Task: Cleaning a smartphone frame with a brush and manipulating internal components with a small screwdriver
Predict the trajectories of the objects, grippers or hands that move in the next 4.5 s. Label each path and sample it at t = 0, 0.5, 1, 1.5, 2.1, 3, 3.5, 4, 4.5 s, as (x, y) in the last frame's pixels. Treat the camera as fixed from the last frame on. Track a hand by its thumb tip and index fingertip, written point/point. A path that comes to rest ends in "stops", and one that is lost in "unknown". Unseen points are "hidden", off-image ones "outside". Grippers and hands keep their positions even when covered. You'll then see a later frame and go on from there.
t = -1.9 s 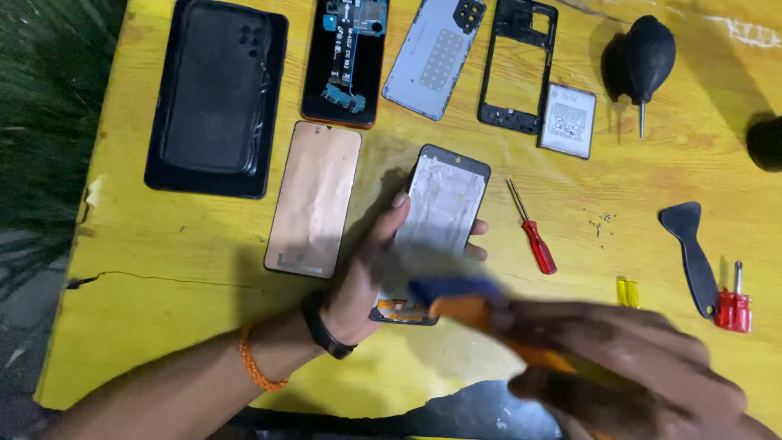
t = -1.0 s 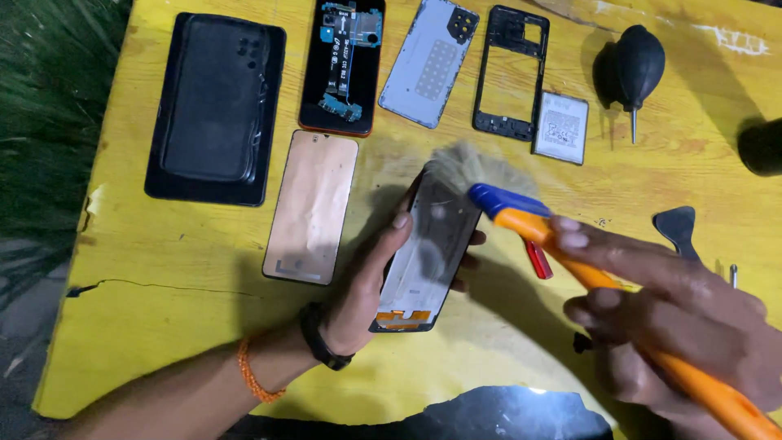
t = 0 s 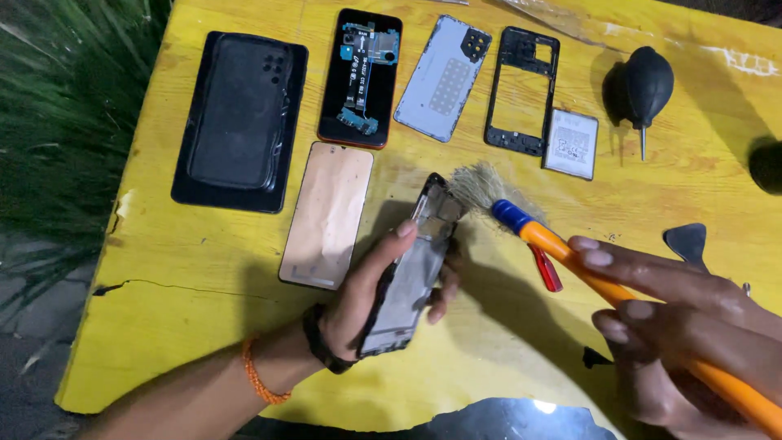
smartphone display frame with silver inner plate: (412, 266) (409, 321) (399, 301) (403, 293) (415, 243) (409, 238) (405, 242) (393, 220) (401, 197)
orange and blue paintbrush: (580, 266) (505, 326) (481, 361) (471, 309) (449, 343) (446, 398) (444, 425) (542, 367) (474, 367)
left hand: (411, 227)/(458, 259) (407, 217)/(449, 187) (370, 209)/(417, 201) (381, 208)/(422, 205) (377, 191)/(428, 164) (363, 184)/(422, 153) (355, 189)/(417, 153) (341, 184)/(403, 136) (352, 168)/(423, 138)
right hand: (622, 306)/(610, 319) (518, 355)/(512, 357) outside/(491, 359) (493, 340)/(489, 354) (466, 403)/(446, 359) unknown

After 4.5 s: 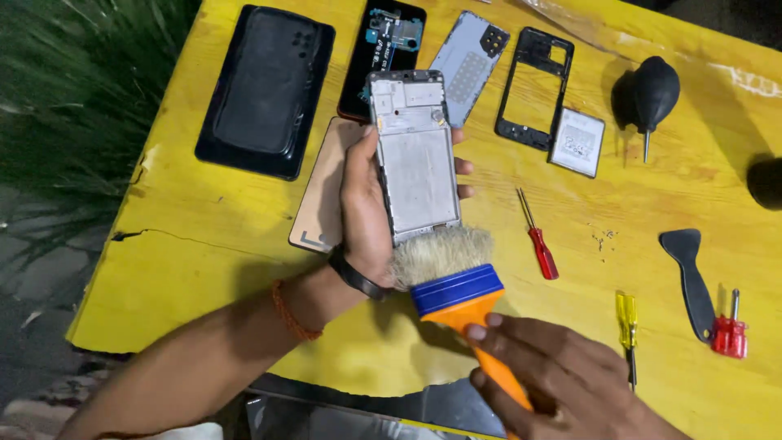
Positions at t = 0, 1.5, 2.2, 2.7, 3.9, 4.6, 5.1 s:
smartphone display frame with silver inner plate: (417, 165) (469, 241) (468, 246) (463, 255) (462, 262) (480, 244) (481, 236)
orange and blue paintbrush: (470, 323) (557, 282) (577, 246) (543, 261) (549, 293) (591, 250) (652, 262)
left hand: (375, 132)/(442, 111) (454, 202)/(485, 152) (458, 213)/(486, 190) (449, 224)/(477, 227) (459, 223)/(486, 233) (465, 221)/(502, 216) (462, 206)/(485, 168)
right hand: (474, 377)/(481, 369) (597, 358)/(587, 332) (577, 312)/(574, 295) (578, 311)/(564, 308) (581, 343)/(622, 346) (612, 295)/(610, 297) (680, 355)/(677, 282)

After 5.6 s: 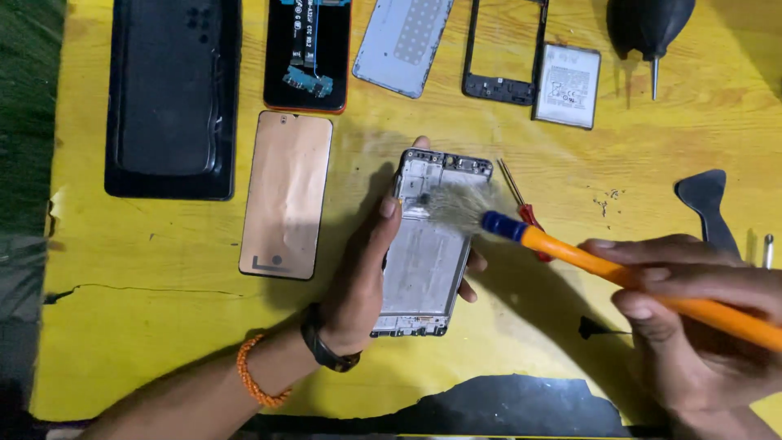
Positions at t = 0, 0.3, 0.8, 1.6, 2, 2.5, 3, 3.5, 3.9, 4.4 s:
smartphone display frame with silver inner plate: (428, 244) (420, 249) (414, 229) (402, 220) (422, 240) (414, 254) (417, 263) (408, 249) (409, 253) (418, 291)
orange and blue paintbrush: (574, 255) (580, 278) (603, 257) (572, 269) (604, 235) (554, 296) (596, 276) (534, 397) (563, 351) (582, 284)
left hand: (392, 207)/(430, 147) (388, 207)/(422, 148) (358, 183)/(404, 138) (348, 177)/(407, 147) (391, 201)/(443, 161) (395, 221)/(429, 158) (407, 226)/(421, 149) (402, 217)/(405, 143) (405, 218)/(407, 141) (424, 251)/(450, 172)
right hand: (657, 298)/(678, 292) (673, 278)/(678, 275) (687, 275)/(655, 270) (618, 283)/(631, 282) (672, 263)/(690, 253) (618, 291)/(637, 298) (649, 318)/(635, 289) (599, 391)/(611, 384) (629, 365)/(593, 356) (663, 302)/(645, 278)

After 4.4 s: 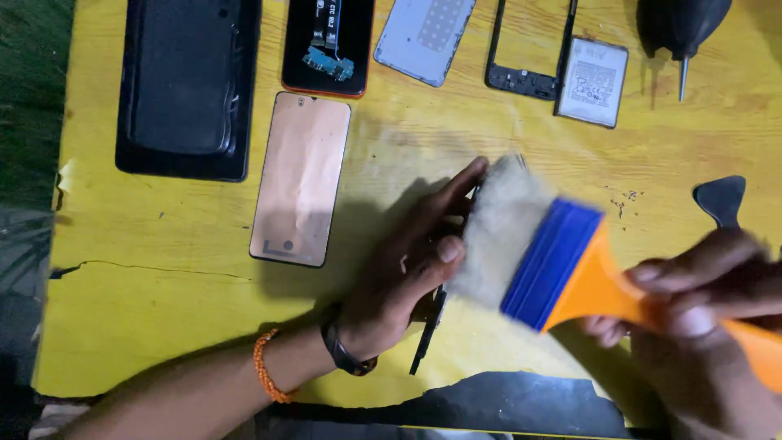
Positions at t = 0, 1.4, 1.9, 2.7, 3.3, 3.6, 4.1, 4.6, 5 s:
smartphone display frame with silver inner plate: (442, 287) (454, 277) (493, 271) (487, 289) (482, 277) (485, 280) (427, 248) (438, 308) (431, 289)
orange and blue paintbrush: (605, 287) (647, 264) (684, 281) (770, 319) (777, 409) (762, 406) (675, 276) (631, 245) (634, 274)
left hand: (455, 247)/(478, 166) (455, 247)/(514, 191) (497, 359)/(494, 174) (502, 354)/(518, 221) (500, 345)/(508, 196) (499, 360)/(499, 196) (414, 186)/(402, 107) (436, 209)/(448, 183) (420, 189)/(429, 171)
right hand: (692, 310)/(671, 285) (737, 301)/(695, 262) unknown

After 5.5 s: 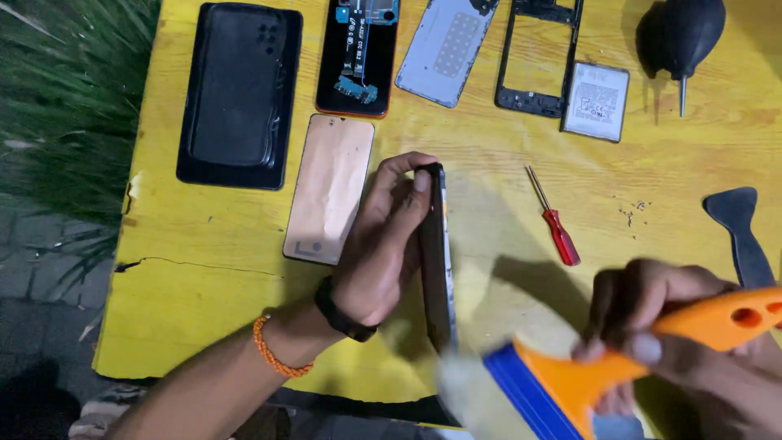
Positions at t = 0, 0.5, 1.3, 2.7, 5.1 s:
smartphone display frame with silver inner plate: (437, 263) (470, 279) (553, 362) (494, 265) (494, 268)
orange and blue paintbrush: (586, 379) (593, 374) (634, 382) (707, 268) hidden
left hand: (423, 179)/(432, 168) (433, 181)/(434, 202) outside/(607, 317) (523, 344)/(521, 196) (518, 344)/(525, 198)
right hand: (628, 346)/(634, 358) (512, 372)/(516, 351) (579, 342)/(575, 313) outside unknown

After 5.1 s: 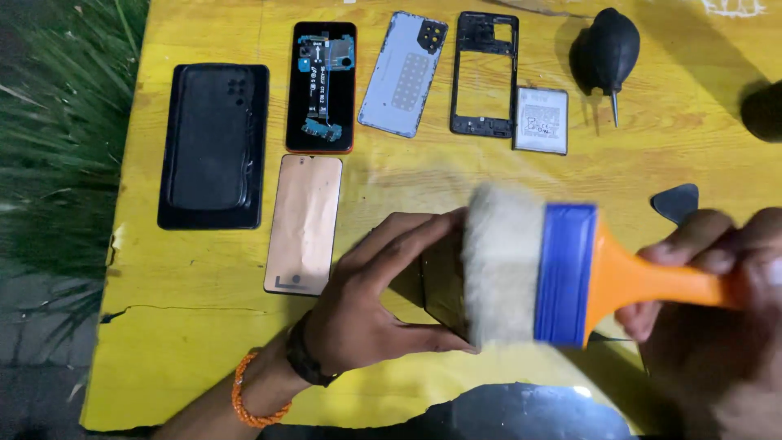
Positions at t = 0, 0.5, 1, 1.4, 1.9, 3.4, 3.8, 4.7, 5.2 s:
smartphone display frame with silver inner plate: (441, 281) (453, 285) (429, 299) (418, 328) (410, 298) (411, 301) (398, 313) (408, 313) (414, 321)
orange and blue paintbrush: hidden hidden (650, 275) (581, 259) (532, 389) (539, 377) (542, 327) (558, 282) (521, 280)
left hand: (471, 349)/(459, 216) (476, 347)/(463, 217) (436, 285)/(428, 188) (423, 253)/(433, 228) (398, 226)/(409, 211) (407, 237)/(422, 223) (354, 216)/(421, 199) (380, 226)/(447, 214) (386, 253)/(403, 234)

